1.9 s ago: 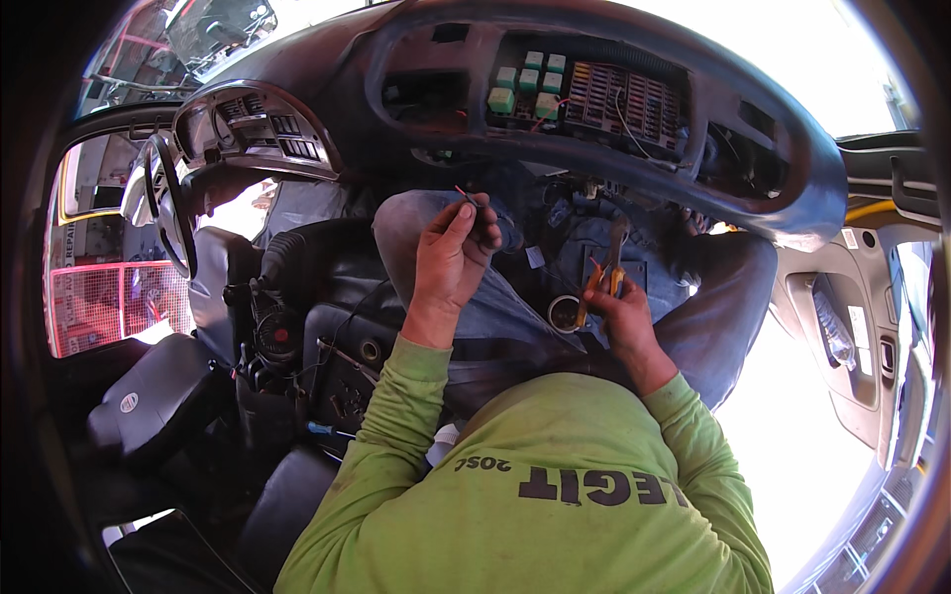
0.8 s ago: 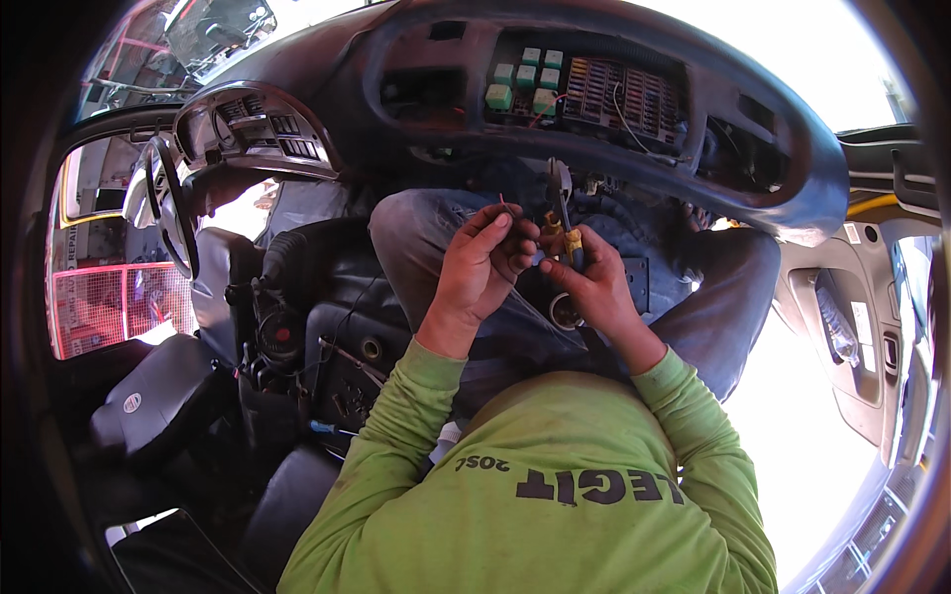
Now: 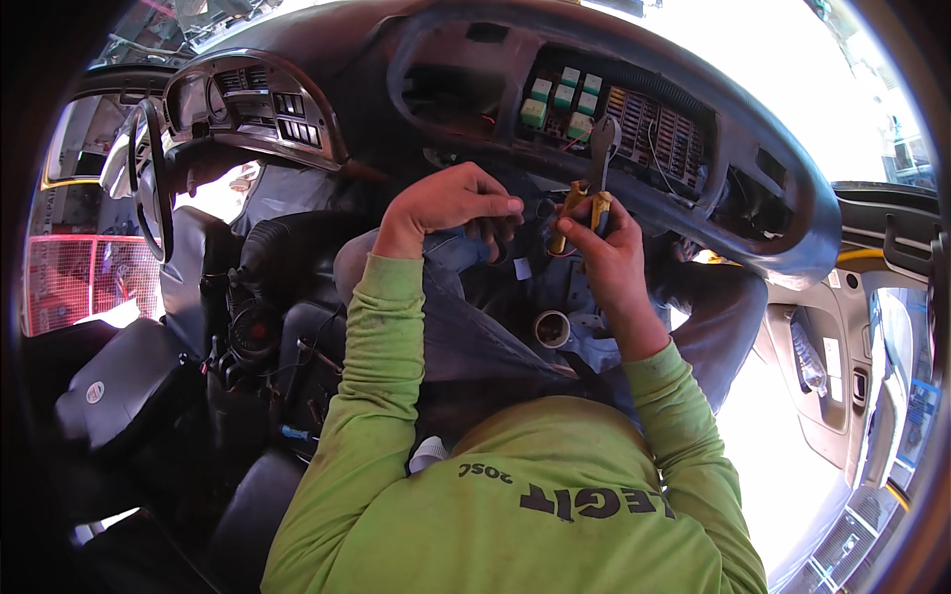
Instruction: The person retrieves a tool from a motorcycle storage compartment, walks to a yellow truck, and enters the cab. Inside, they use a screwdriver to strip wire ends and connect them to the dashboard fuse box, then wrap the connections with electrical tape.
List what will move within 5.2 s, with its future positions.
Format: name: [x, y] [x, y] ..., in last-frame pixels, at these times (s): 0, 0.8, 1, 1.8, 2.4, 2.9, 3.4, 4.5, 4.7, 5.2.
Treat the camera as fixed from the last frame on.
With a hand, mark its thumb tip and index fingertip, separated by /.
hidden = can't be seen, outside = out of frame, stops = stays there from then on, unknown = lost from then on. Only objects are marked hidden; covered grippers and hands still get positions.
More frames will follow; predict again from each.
yellow-handled pliers: [591, 189] [591, 211] [595, 240] [600, 254] [624, 267] [600, 321] [607, 301] [537, 130] [530, 129] [523, 121]
short red wire: [505, 134] [571, 194] [570, 189] [576, 199] [594, 231] [587, 214] [556, 161] [488, 117] stops
left hand: [516, 201]/[518, 210] [561, 192]/[561, 188] [560, 185]/[561, 186] [572, 206]/[572, 206] [585, 231]/[564, 223] [581, 210]/[583, 207] [542, 165]/[545, 166] [486, 123]/[485, 124] [490, 123]/[489, 123] [491, 118]/[489, 112]
right hand: [563, 221]/[575, 211] [564, 240]/[571, 231] [579, 267]/[592, 254] [590, 277]/[603, 272] [621, 275]/[617, 281] [601, 321]/[586, 327] [600, 320]/[598, 326] [560, 165]/[573, 146] [552, 164]/[564, 147] [548, 153]/[557, 136]

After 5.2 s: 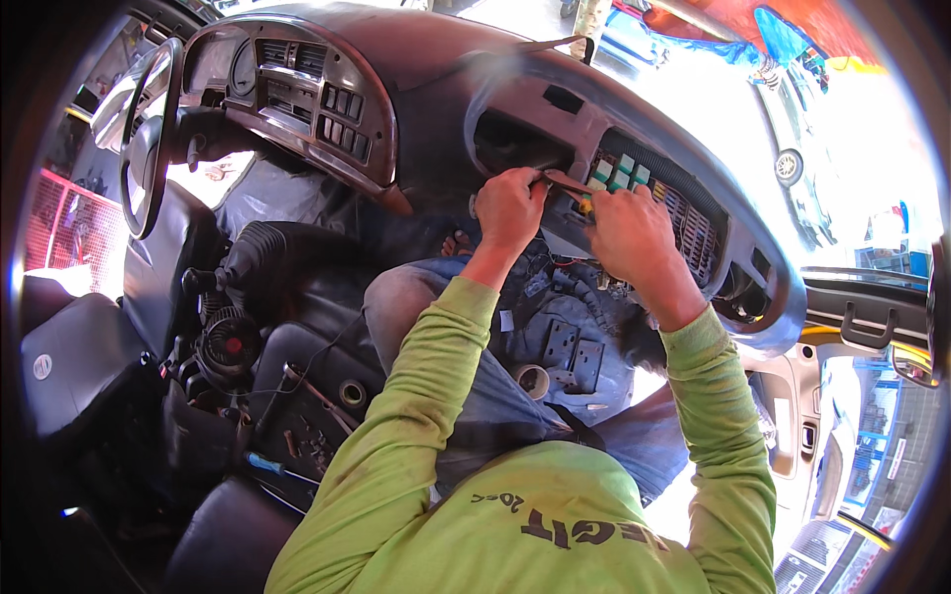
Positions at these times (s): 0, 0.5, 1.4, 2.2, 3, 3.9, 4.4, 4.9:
yellow-handled pliers: [580, 195] [590, 190] [558, 172] [573, 156] [571, 161] [597, 171] [570, 167] [564, 169]
right hand: [596, 229]/[605, 215] [590, 214]/[611, 204] [597, 212]/[589, 205] [598, 165]/[594, 158] [601, 179]/[597, 175] [614, 188]/[631, 186] [599, 177]/[603, 182] [585, 180]/[594, 179]

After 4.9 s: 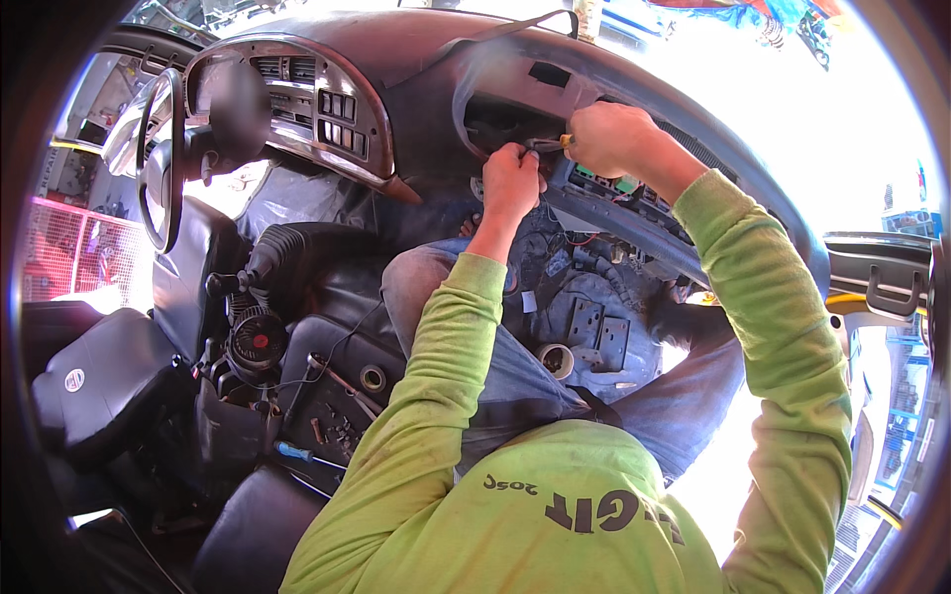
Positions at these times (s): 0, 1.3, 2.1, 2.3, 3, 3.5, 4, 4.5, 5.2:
yellow-handled pliers: [557, 143] [562, 143] [566, 127] [572, 123] [623, 364] [641, 335] [700, 280] [699, 226] [691, 216]
short red wire: [528, 148] hidden hidden hidden [562, 173] [629, 172] [649, 162] [655, 170] [660, 165]
left hand: [533, 153]/[536, 161] [549, 157]/[555, 163] [556, 140]/[551, 165] [562, 147]/[546, 159] [557, 175]/[559, 166] [622, 181]/[614, 175] [646, 166]/[642, 165] [649, 173]/[648, 169] [654, 172]/[652, 164]
right hand: [579, 152]/[590, 150] [584, 157]/[601, 150] [580, 133]/[595, 125] [581, 131]/[592, 122] [629, 362]/[613, 363] [635, 359]/[634, 355] [689, 312]/[700, 314] [695, 258]/[711, 257] [687, 243]/[702, 249]

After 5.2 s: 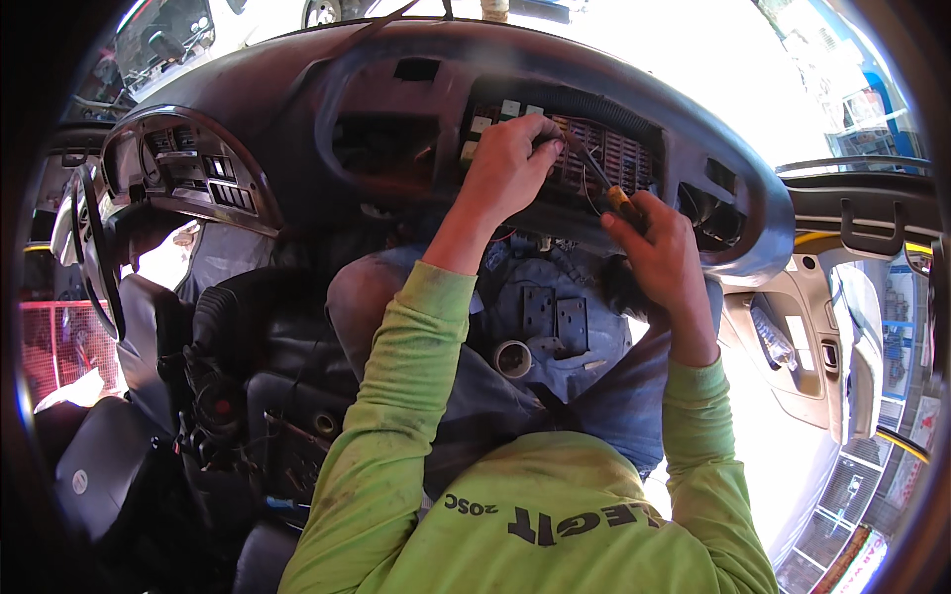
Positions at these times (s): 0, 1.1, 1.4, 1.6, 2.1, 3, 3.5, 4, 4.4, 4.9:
yellow-handled pliers: [609, 189] [613, 192] [613, 191] [611, 191] [611, 191] [635, 173] [655, 173] [703, 157] [712, 163] [712, 163]
short red wire: [563, 137] [569, 144] [569, 143] [564, 139] [561, 143] [585, 157] [584, 158] hidden hidden hidden
left hand: [556, 146]/[554, 138] [563, 154]/[557, 148] [562, 151]/[558, 144] [561, 145]/[555, 139] [559, 149]/[555, 140] [583, 166]/[560, 159] [583, 164]/[557, 159] [522, 151]/[535, 133] [508, 148]/[513, 117] [468, 160]/[486, 128]
right hand: [609, 221]/[630, 223] [617, 223]/[636, 230] [612, 221]/[633, 229] [611, 221]/[634, 228] [611, 224]/[635, 228] [637, 188]/[659, 197] [652, 192]/[666, 212] [710, 178]/[716, 156] [671, 228]/[675, 216] [516, 290]/[512, 258]

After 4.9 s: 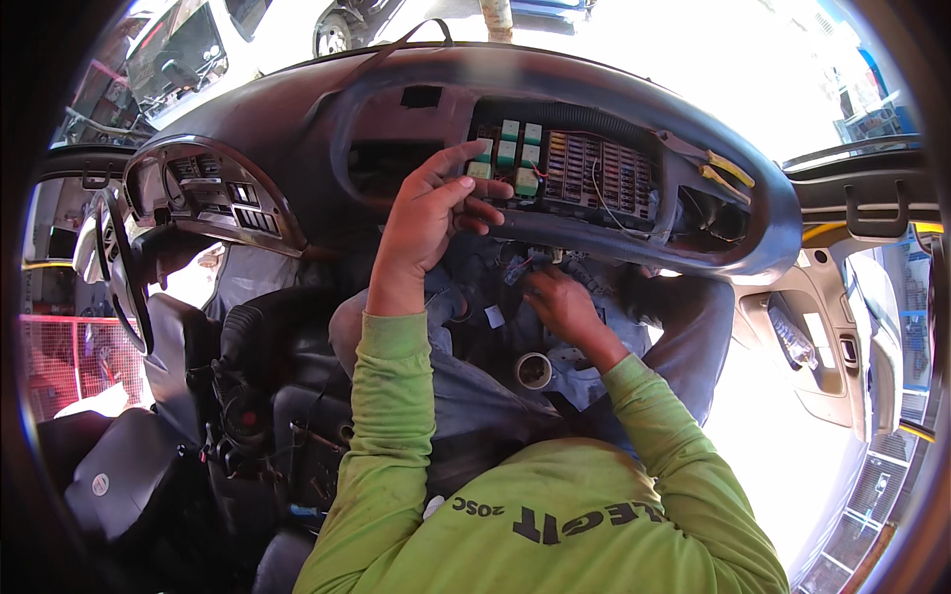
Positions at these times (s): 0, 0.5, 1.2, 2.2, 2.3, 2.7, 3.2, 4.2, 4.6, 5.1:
yellow-handled pliers: [707, 163] [707, 163] [707, 163] [657, 307] [659, 298] [663, 284] [637, 337] [585, 307] stops
short red wire: hidden hidden hidden [552, 235] [552, 234] [549, 234] [551, 240] [558, 260] stops
left hand: [472, 180]/[487, 148] [399, 181]/[403, 162] [533, 282]/[539, 278] [544, 250]/[544, 250] [542, 250]/[542, 249] [540, 248]/[540, 247] [541, 251]/[543, 248] [549, 269]/[551, 259] stops
right hand: [530, 302]/[526, 271] [530, 309]/[529, 301] [672, 208]/[684, 188] [644, 332]/[656, 321] [644, 325]/[659, 312] [648, 306]/[666, 300] [619, 358]/[619, 346] [577, 340]/[590, 325] [581, 338]/[594, 329] [583, 338]/[600, 331]

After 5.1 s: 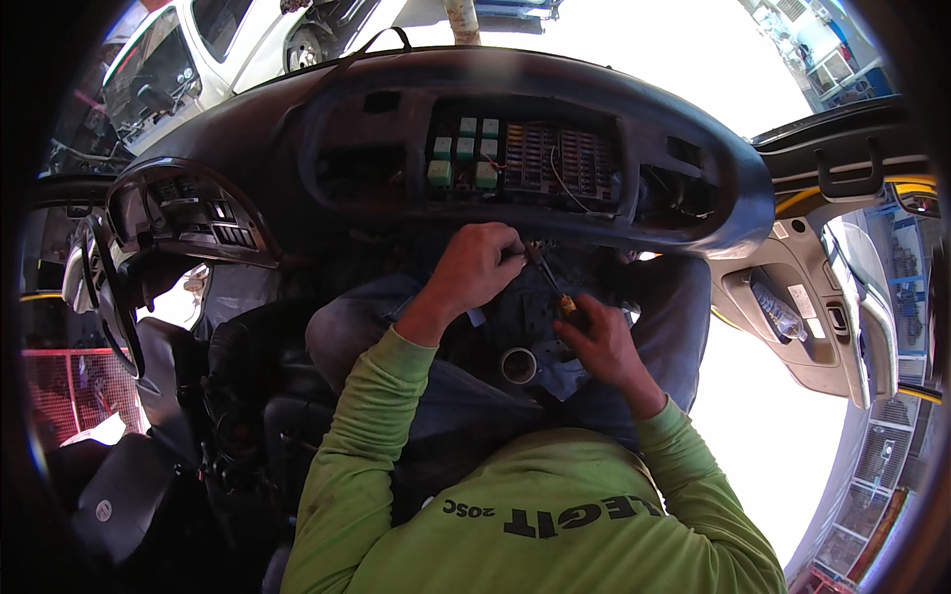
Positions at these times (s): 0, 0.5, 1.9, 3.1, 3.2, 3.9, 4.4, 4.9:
yellow-handled pliers: [560, 296] [580, 296] [664, 144] stops
short red wire: [526, 251] [537, 265] [517, 229] [489, 192] [489, 188] [494, 159] [495, 161] [514, 172]
left hand: [520, 262]/[514, 253] [541, 282]/[521, 274] [509, 242]/[510, 234] [481, 202]/[480, 194] [477, 195]/[476, 186] [489, 168]/[489, 160] [493, 175]/[492, 167] [512, 182]/[508, 172]
right hand: [558, 326]/[574, 317] [586, 320]/[596, 311] [670, 155]/[674, 138] [503, 187]/[513, 181] [505, 177]/[516, 171] [506, 154]/[496, 139] [502, 157]/[502, 145] [519, 169]/[528, 162]

